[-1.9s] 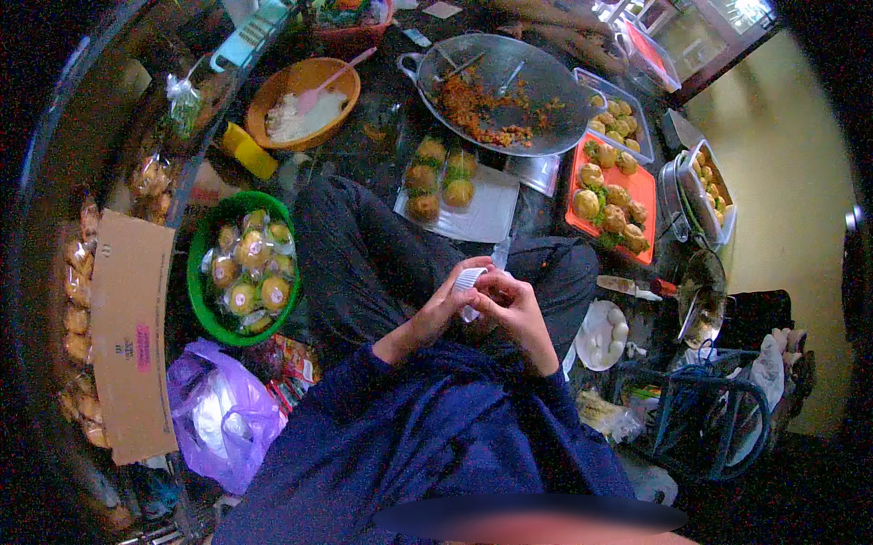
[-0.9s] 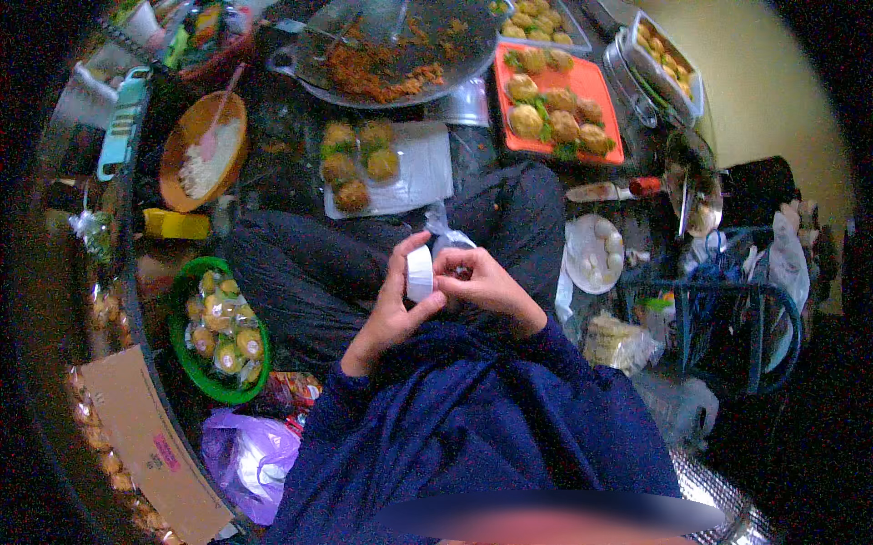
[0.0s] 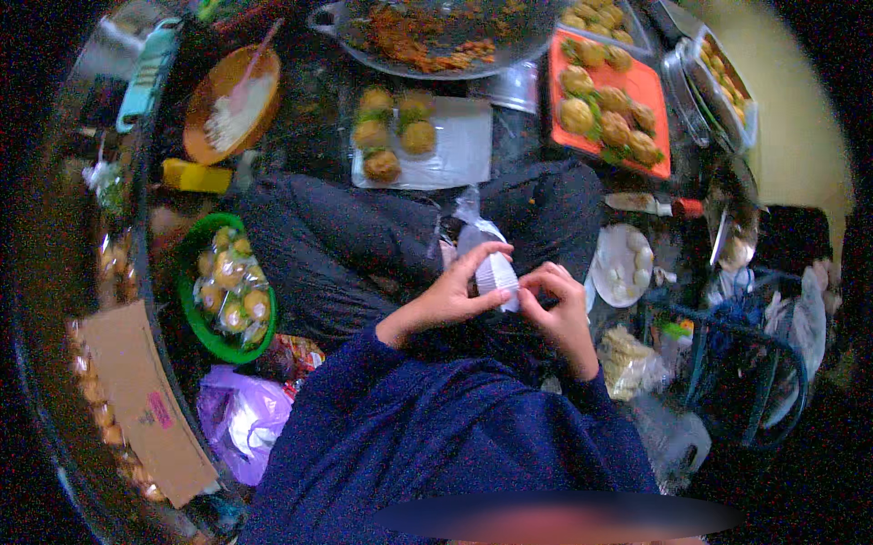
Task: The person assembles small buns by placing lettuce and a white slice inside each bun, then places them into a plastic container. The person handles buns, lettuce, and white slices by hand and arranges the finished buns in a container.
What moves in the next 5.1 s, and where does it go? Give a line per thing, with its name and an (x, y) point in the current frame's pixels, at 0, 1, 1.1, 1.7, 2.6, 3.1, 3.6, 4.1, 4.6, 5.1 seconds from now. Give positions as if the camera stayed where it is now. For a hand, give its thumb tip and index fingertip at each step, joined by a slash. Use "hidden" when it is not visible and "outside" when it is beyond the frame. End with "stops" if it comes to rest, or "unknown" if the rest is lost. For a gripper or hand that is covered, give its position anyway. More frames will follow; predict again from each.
bun with lettuce and filling: (618, 59) (618, 59) (618, 59) (618, 59) (618, 59) (618, 59) (612, 58) (612, 63) (572, 121) (463, 201)
small stack of white paper liners: (495, 277) (517, 225) stops
white paper liner: hidden (529, 258) (529, 259) (513, 257) (526, 280) (556, 269) (533, 230) (480, 202) (495, 175) hidden
left hand: (507, 297)/(509, 247) (496, 251)/(506, 219) (496, 250)/(506, 219) (505, 281)/(516, 234) (524, 254)/(528, 247) (550, 256)/(553, 244) (521, 220)/(534, 202) (472, 189)/(468, 179) (481, 165)/(490, 144) (422, 174)/(454, 158)
right hand: (526, 290)/(527, 286) (531, 243)/(549, 218) (528, 243)/(546, 218) (533, 262)/(530, 236) (587, 263)/(585, 260) (609, 258)/(616, 260) (603, 70)/(625, 52) (600, 70)/(618, 59) (562, 160)/(554, 90) (483, 226)/(438, 172)

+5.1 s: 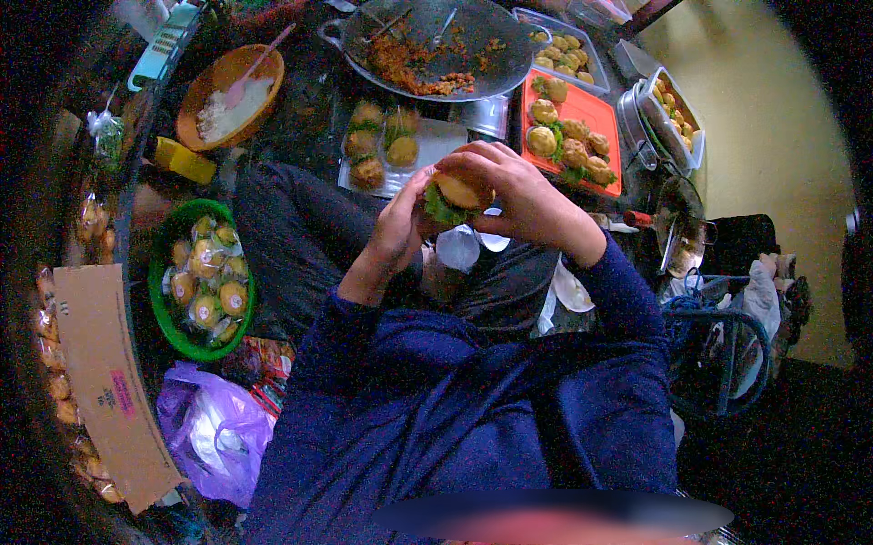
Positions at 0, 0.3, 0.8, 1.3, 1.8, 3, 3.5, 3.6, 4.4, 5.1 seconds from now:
bun with lettuce and filling: (457, 193) (449, 194) (455, 187) (454, 178) (468, 168) (463, 158) (466, 160) (466, 160) (497, 153) (457, 111)
white boiled egg slice: hidden hidden hidden hidden hidden (562, 285) (562, 285) (564, 285) (541, 170) hidden
left hand: (419, 173)/(444, 164) (424, 181)/(449, 163) (453, 205)/(450, 163) (440, 186)/(442, 158) (438, 160)/(456, 148) (448, 141)/(467, 139) (454, 146)/(469, 142) (452, 146)/(469, 143) (477, 138)/(491, 128) (439, 125)/(441, 100)
right hand: (473, 215)/(443, 164) (472, 214)/(458, 157) (469, 191)/(463, 153) (473, 181)/(465, 146) (485, 151)/(472, 127) (560, 287)/(571, 289) (557, 284)/(569, 286) (559, 281)/(565, 286) (537, 186)/(545, 158) (458, 141)/(473, 127)

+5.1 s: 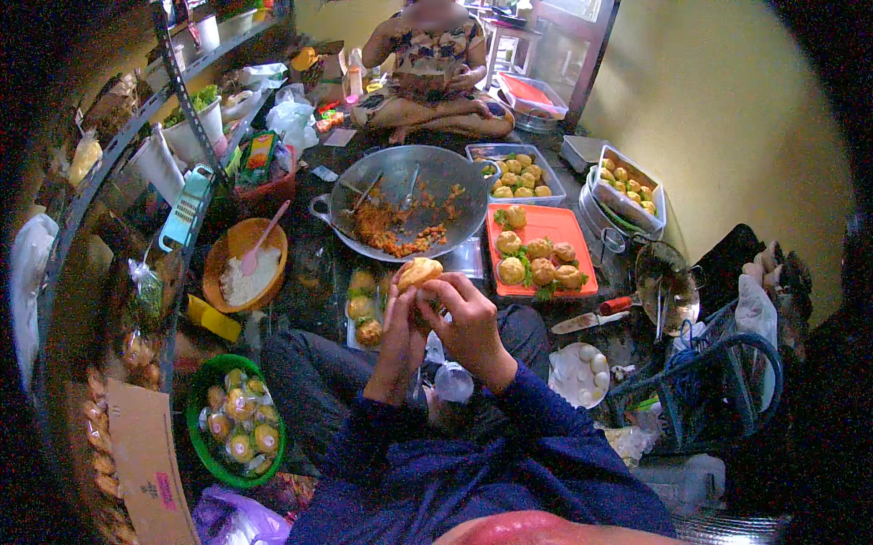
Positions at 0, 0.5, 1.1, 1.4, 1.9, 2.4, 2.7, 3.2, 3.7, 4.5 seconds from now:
bun with lettuce and filling: (417, 278) (420, 283) (422, 292) (421, 290) (415, 287) (417, 289) (416, 292) (410, 300) (452, 292) (551, 224)
left hand: (410, 289)/(409, 266) (406, 293)/(408, 264) (395, 283)/(401, 265) (393, 276)/(408, 263) (395, 289)/(406, 263) (394, 284)/(408, 264) (398, 290)/(403, 263) (404, 293)/(395, 273) (465, 284)/(453, 262) (459, 297)/(459, 286)
right hand: (423, 301)/(432, 287) (427, 292)/(432, 268) (431, 302)/(427, 274) (433, 293)/(424, 263) (434, 284)/(417, 262) (434, 292)/(423, 272) (435, 302)/(425, 282) (426, 297)/(436, 285) (469, 282)/(466, 272) (555, 212)/(560, 216)

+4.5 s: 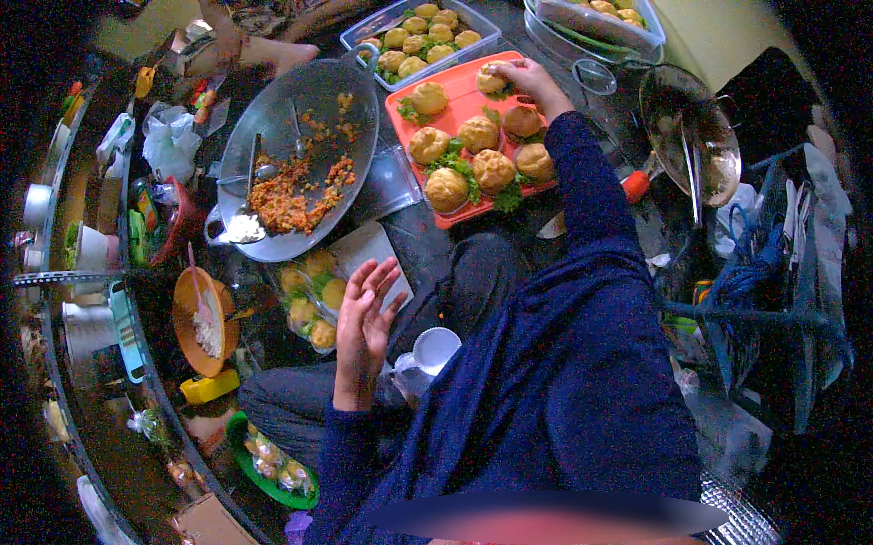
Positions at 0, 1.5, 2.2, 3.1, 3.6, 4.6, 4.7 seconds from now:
small stack of white paper liners: (436, 350) (434, 343) (406, 412) (394, 421) (394, 410) (297, 307) (298, 313)
left hand: (369, 290)/(373, 260) (386, 380)/(380, 359) (411, 413)/(415, 372) (416, 431)/(396, 380) (416, 418)/(383, 372) (301, 295)/(306, 295) (297, 297)/(304, 296)
right hand: (485, 66)/(500, 65) (439, 358)/(428, 343) (419, 422)/(418, 412) (411, 438)/(405, 418) (422, 414)/(425, 405) (424, 233)/(436, 225) (419, 233)/(433, 224)

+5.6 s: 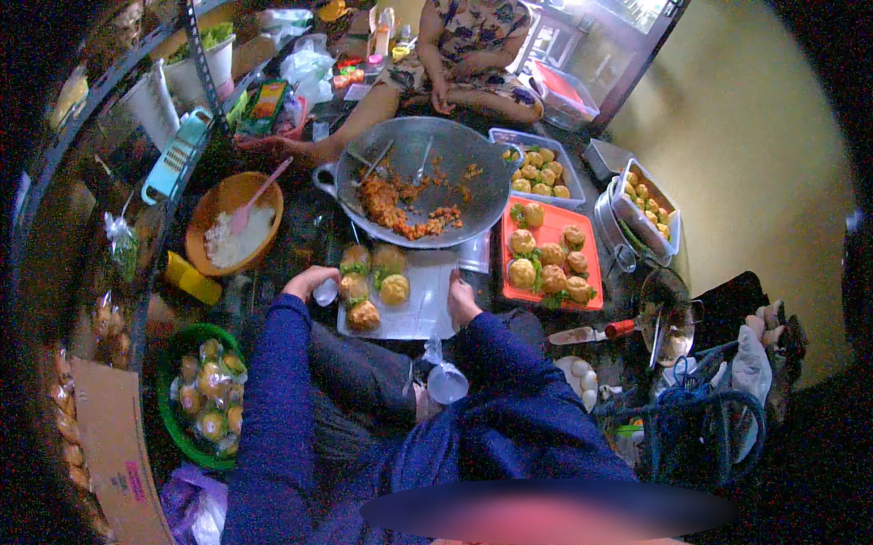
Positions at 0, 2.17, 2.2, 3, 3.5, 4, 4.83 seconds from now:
white plastic tray of wrapped buns: (397, 293) (432, 159) (432, 159) (396, 90) (396, 90) (396, 90) hidden
small stack of white paper liners: (325, 290) (309, 252) (309, 252) (316, 258) (417, 332) (408, 336) (388, 329)
left hand: (334, 274)/(336, 282) (298, 236)/(312, 227) (299, 235)/(313, 227) (309, 238)/(325, 230) (409, 310)/(426, 301) (406, 315)/(420, 306) (387, 311)/(399, 301)
right hand: (455, 267)/(441, 275) (510, 172)/(492, 174) (509, 170)/(490, 171) (526, 228)/(512, 228) (449, 336)/(443, 331) (473, 335)/(467, 323) (540, 382)/(552, 382)

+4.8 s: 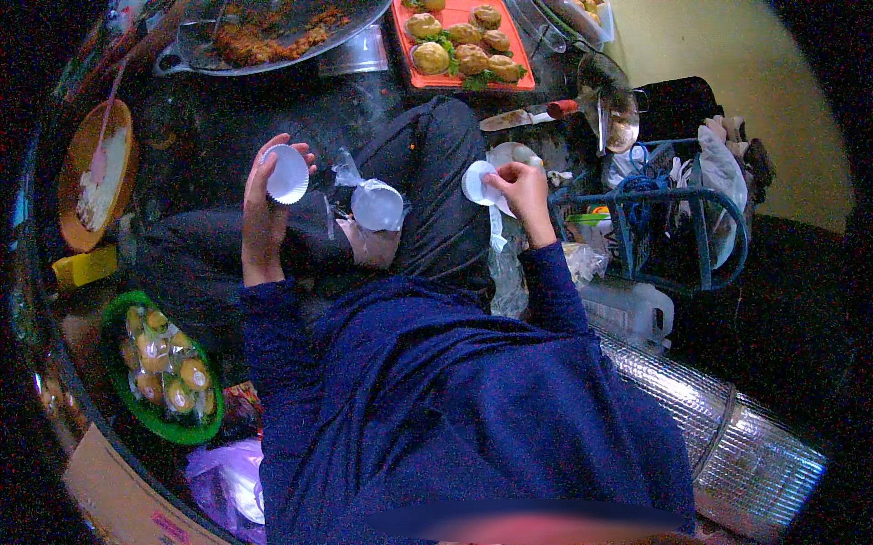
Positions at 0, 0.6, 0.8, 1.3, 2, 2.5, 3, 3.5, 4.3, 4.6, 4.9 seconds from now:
small stack of white paper liners: (285, 173) (290, 176) (292, 174) (292, 173) (302, 169) (307, 162) (308, 159) (315, 160) (297, 164) (296, 164) (315, 171)
white paper liner: (482, 183) (460, 128) stops
left hand: (274, 152)/(288, 135) (269, 153)/(295, 136) (272, 150)/(299, 134) (274, 152)/(296, 134) (266, 147)/(302, 126) (307, 182)/(321, 121) (310, 174)/(323, 119) (325, 173)/(316, 124) (299, 165)/(303, 124) (285, 165)/(302, 125) (302, 168)/(319, 127)
right hand: (483, 176)/(496, 174) (477, 126)/(485, 123) (448, 129)/(454, 117) (421, 150)/(423, 141) (314, 148)/(312, 147) (301, 164)/(304, 161) (310, 163)/(313, 162) (329, 155)/(329, 152) (466, 179)/(473, 176) (427, 162)/(434, 159) (314, 181)/(317, 175)

